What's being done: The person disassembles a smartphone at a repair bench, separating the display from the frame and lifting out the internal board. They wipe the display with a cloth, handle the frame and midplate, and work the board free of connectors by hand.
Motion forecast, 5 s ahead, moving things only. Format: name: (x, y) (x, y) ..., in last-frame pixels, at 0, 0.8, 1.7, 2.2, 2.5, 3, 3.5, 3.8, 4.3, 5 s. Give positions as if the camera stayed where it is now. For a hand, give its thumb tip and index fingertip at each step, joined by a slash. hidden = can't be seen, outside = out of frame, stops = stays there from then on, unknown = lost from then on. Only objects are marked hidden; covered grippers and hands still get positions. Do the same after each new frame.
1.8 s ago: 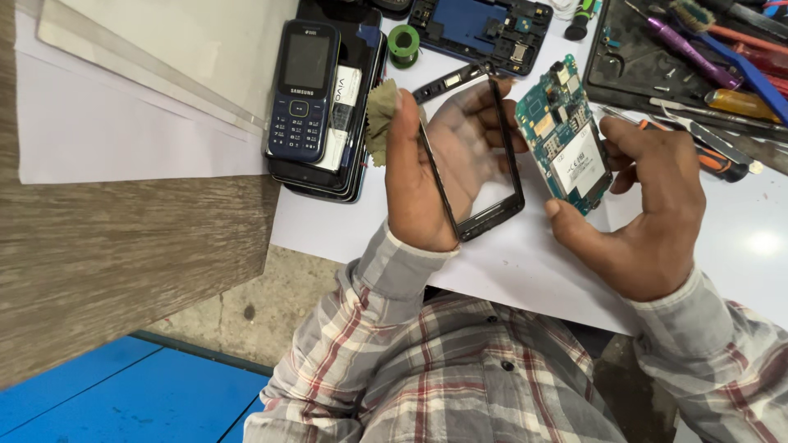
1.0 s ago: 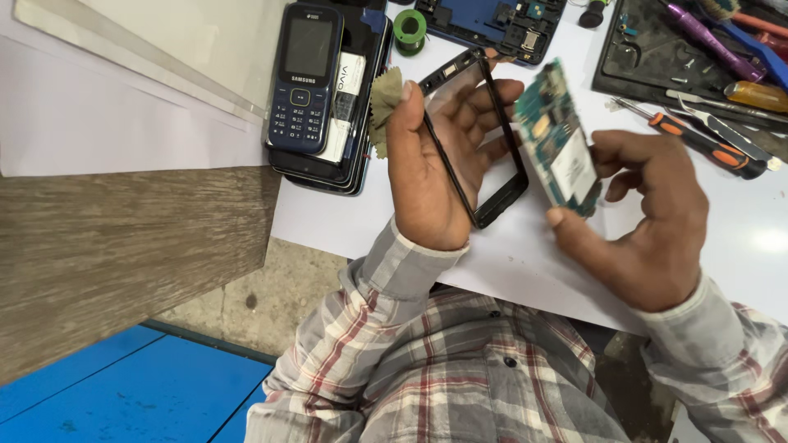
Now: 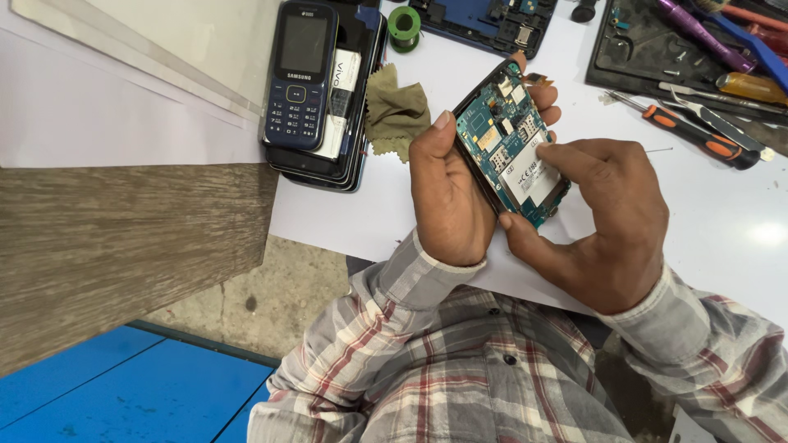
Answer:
black phone frame with clear glass: (506, 145) (504, 146) (521, 141) (542, 158) (558, 178) (550, 186) (537, 215) (534, 215) (534, 215) (555, 204)
green circuit board with white label: (513, 145) (507, 146) (521, 140) (542, 158) (558, 178) (550, 186) (538, 215) (535, 215) (535, 215) (555, 204)
left hand: (440, 116)/(510, 88) (517, 142)/(517, 75) (512, 137)/(509, 114) (524, 164)/(526, 132) (545, 184)/(548, 141) (562, 148)/(557, 139) (566, 168)/(562, 158) (564, 169)/(560, 159) (558, 168)/(547, 164) (533, 164)/(543, 150)
right hand: (516, 219)/(548, 151) (506, 218)/(539, 145) (580, 168)/(563, 168) (598, 168)/(586, 165) (600, 172)/(593, 165) (589, 182)/(584, 171) (605, 171)/(578, 164) (589, 179)/(573, 164) (589, 182)/(567, 168) (573, 202)/(561, 179)

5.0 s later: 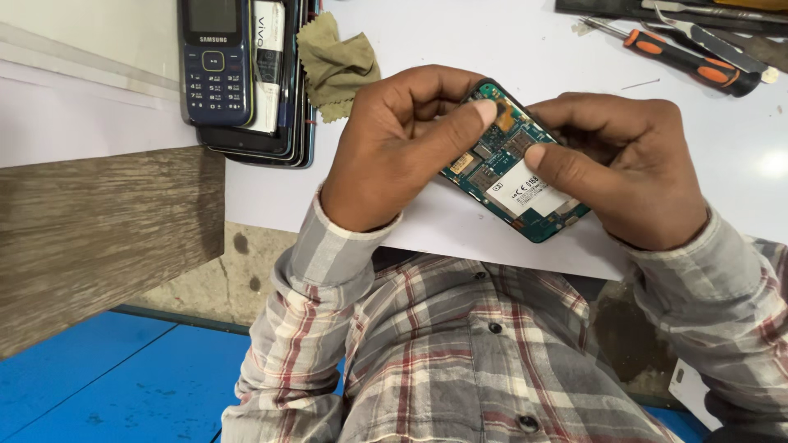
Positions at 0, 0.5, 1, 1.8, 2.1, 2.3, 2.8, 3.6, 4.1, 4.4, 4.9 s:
black phone frame with clear glass: (512, 161) (511, 161) (519, 153) (542, 137) (539, 139) (537, 142) (539, 152) (519, 170) (524, 130) (493, 102) (490, 103)
green circuit board with white label: (512, 161) (510, 163) (515, 158) (539, 149) (536, 151) (534, 153) (535, 159) (516, 171) (524, 128) (493, 100) (490, 102)
left hand: (479, 117)/(493, 99) (498, 126)/(499, 107) (507, 135)/(503, 100) (527, 156)/(519, 91) (528, 159)/(516, 100) (525, 159)/(512, 107) (512, 145)/(511, 103) (462, 122)/(495, 111) (464, 116)/(480, 117) (431, 94)/(451, 94) (411, 75)/(446, 73)
right hand: (534, 157)/(522, 130) (532, 162)/(522, 134) (535, 161)/(528, 126) (560, 162)/(568, 115) (557, 167)/(568, 120) (557, 169)/(565, 122) (553, 172)/(556, 126) (546, 172)/(537, 137) (561, 124)/(540, 95) (550, 123)/(527, 115) (548, 117)/(526, 118)

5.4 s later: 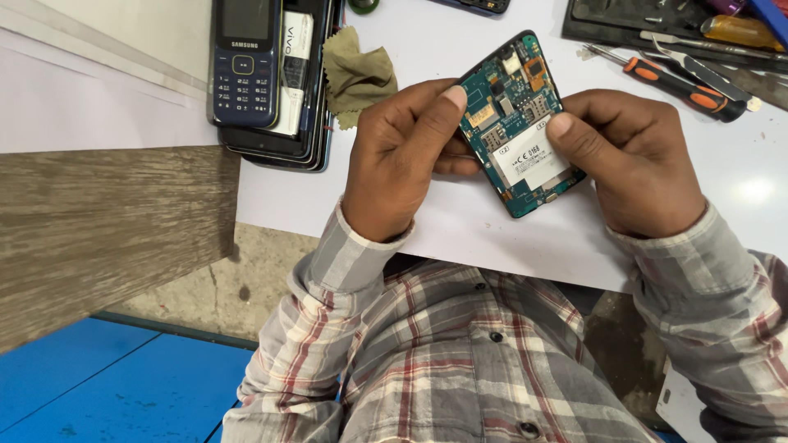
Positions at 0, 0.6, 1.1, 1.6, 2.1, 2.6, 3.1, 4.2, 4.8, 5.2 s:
black phone frame with clear glass: (518, 126) (520, 126) (522, 125) (550, 145) (565, 157) (579, 158) (579, 154) (611, 150) (555, 118) (515, 102)
green circuit board with white label: (520, 124) (521, 125) (530, 126) (558, 148) (578, 160) (592, 159) (591, 157) (611, 158) (555, 115) (515, 100)
left hand: (451, 97)/(483, 90) (469, 120)/(488, 90) (504, 141)/(509, 94) (551, 165)/(553, 126) (578, 177)/(572, 146) (593, 173)/(587, 141) (594, 167)/(590, 137) (585, 177)/(567, 128) (497, 124)/(474, 71) (463, 96)/(430, 21)
right hand: (561, 125)/(542, 124) (563, 125)/(536, 123) (570, 125)/(541, 117) (586, 141)/(576, 108) (612, 146)/(595, 126) (607, 159)/(602, 144) (607, 152)/(606, 135) (609, 164)/(630, 131) (676, 67)/(627, 91) (622, 106)/(584, 125)

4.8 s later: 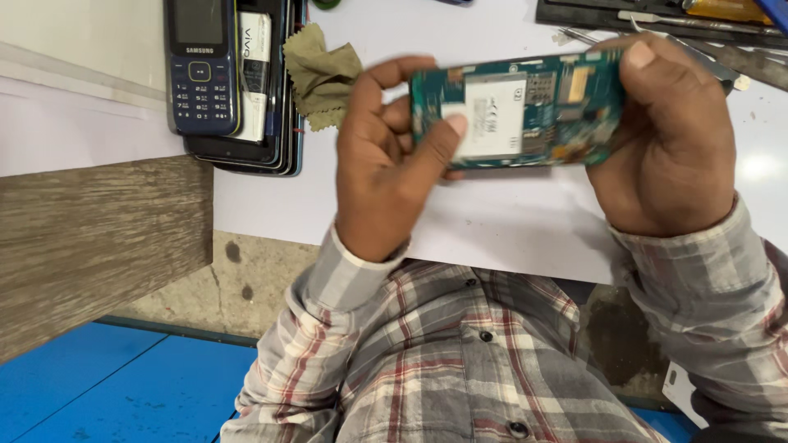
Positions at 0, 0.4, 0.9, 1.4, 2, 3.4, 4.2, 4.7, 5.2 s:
black phone frame with clear glass: (517, 113) (475, 98) (472, 100) (475, 107) (477, 117) (493, 125) (479, 123) (464, 121) (483, 136)
green circuit board with white label: (517, 111) (475, 96) (472, 98) (475, 104) (477, 115) (493, 120) (479, 122) (472, 122) (494, 138)
left hand: (457, 123)/(432, 67) (417, 96)/(380, 17) (449, 118)/(387, 25) (441, 118)/(388, 24) (438, 123)/(398, 23) (442, 123)/(425, 46) (451, 145)/(436, 82) (462, 163)/(428, 133) (483, 182)/(455, 156)
right hand: (640, 54)/(591, 81) (587, 97)/(551, 119) (570, 111)/(558, 146) (596, 114)/(539, 130) (574, 143)/(525, 125) (602, 122)/(550, 129) (607, 70)/(547, 77) (526, 119)/(546, 80) (505, 133)/(542, 100)

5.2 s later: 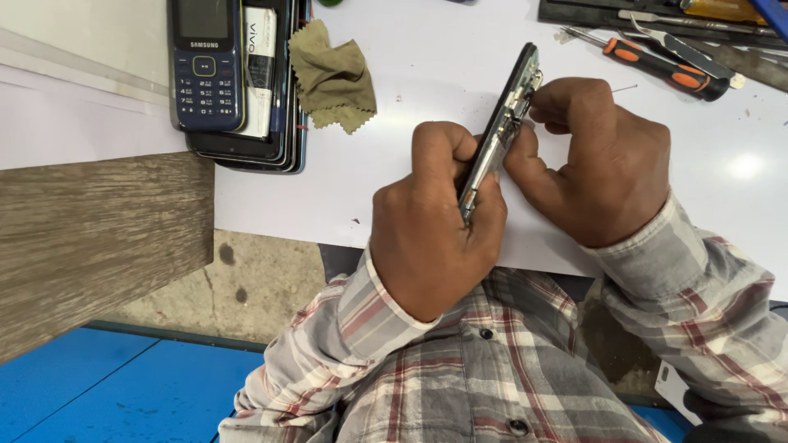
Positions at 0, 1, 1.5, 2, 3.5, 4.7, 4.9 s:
black phone frame with clear glass: (495, 129) (459, 126) (429, 96) (418, 92) (412, 112) (429, 102) (433, 99)
green circuit board with white label: (505, 132) (457, 125) (429, 95) (417, 91) (424, 106) (459, 108) (461, 106)
left hand: (494, 176)/(467, 149) (445, 139)/(476, 96) (342, 79)/(445, 57) (316, 65)/(435, 48) (358, 115)/(435, 48) (417, 216)/(444, 42) (420, 217)/(441, 45)
right hand: (514, 127)/(553, 93) (540, 118)/(546, 76) (476, 180)/(501, 106) (486, 172)/(478, 146) (476, 221)/(497, 128) (478, 213)/(508, 108) (481, 210)/(507, 107)

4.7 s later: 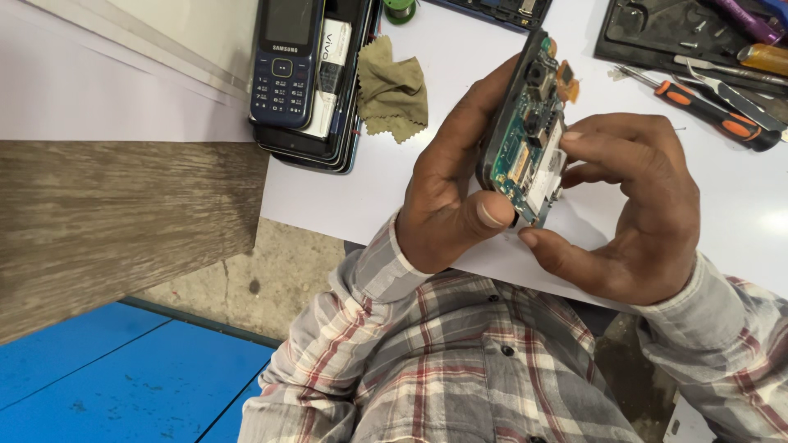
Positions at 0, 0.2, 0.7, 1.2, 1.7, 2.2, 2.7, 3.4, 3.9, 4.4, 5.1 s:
black phone frame with clear glass: (507, 123) (510, 121) (508, 119) (509, 124) (512, 123) (497, 108) (500, 103) (519, 107) (536, 109) (550, 124) (550, 144)
green circuit board with white label: (528, 132) (531, 130) (530, 125) (521, 127) (521, 126) (499, 107) (500, 102) (519, 106) (537, 108) (551, 123) (551, 144)
left hand: (491, 224)/(520, 71) (493, 225)/(516, 73) (483, 195)/(487, 48) (476, 182)/(486, 66) (480, 181)/(486, 80) (506, 138)/(473, 46) (488, 112)/(485, 68) (513, 131)/(516, 103) (524, 137)/(534, 113) (527, 156)/(542, 122) (512, 144)/(533, 124)
right hand: (527, 231)/(573, 136) (530, 228)/(572, 135) (535, 219)/(579, 128) (526, 223)/(568, 131) (511, 217)/(559, 130) (508, 204)/(547, 123) (573, 159)/(553, 148) (593, 148)/(576, 154) (602, 140)/(582, 157) (611, 140)/(588, 151) (600, 154)/(589, 158)

